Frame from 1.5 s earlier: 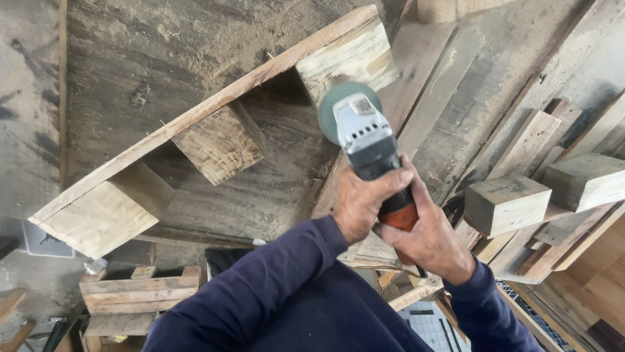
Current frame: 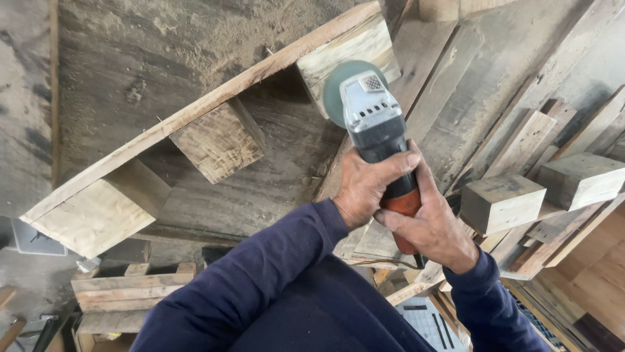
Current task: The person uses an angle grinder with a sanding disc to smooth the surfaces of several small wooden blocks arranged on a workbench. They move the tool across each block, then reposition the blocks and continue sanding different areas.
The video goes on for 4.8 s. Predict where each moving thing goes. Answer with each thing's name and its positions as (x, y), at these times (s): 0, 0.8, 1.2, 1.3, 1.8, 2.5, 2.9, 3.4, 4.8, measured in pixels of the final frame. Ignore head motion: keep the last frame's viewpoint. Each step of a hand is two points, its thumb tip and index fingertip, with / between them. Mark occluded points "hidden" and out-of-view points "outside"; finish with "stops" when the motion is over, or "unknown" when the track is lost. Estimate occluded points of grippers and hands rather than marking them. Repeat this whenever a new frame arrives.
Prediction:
angle grinder with green sanding disc: (379, 142) (359, 139) (380, 150) (397, 146) (407, 151) (411, 160) (410, 153) (364, 171) (373, 168)
left hand: (412, 161)/(405, 151) (393, 154)/(387, 144) (415, 168)/(409, 157) (427, 165)/(422, 156) (443, 164)/(432, 155) (448, 168)/(439, 160) (446, 170)/(436, 162) (401, 192)/(389, 180) (408, 188)/(399, 175)
right hand: (380, 216)/(413, 144) (369, 215)/(394, 138) (384, 221)/(415, 149) (392, 216)/(428, 146) (398, 217)/(434, 150) (398, 218)/(432, 157) (397, 218)/(432, 157) (369, 245)/(391, 174) (372, 236)/(400, 166)

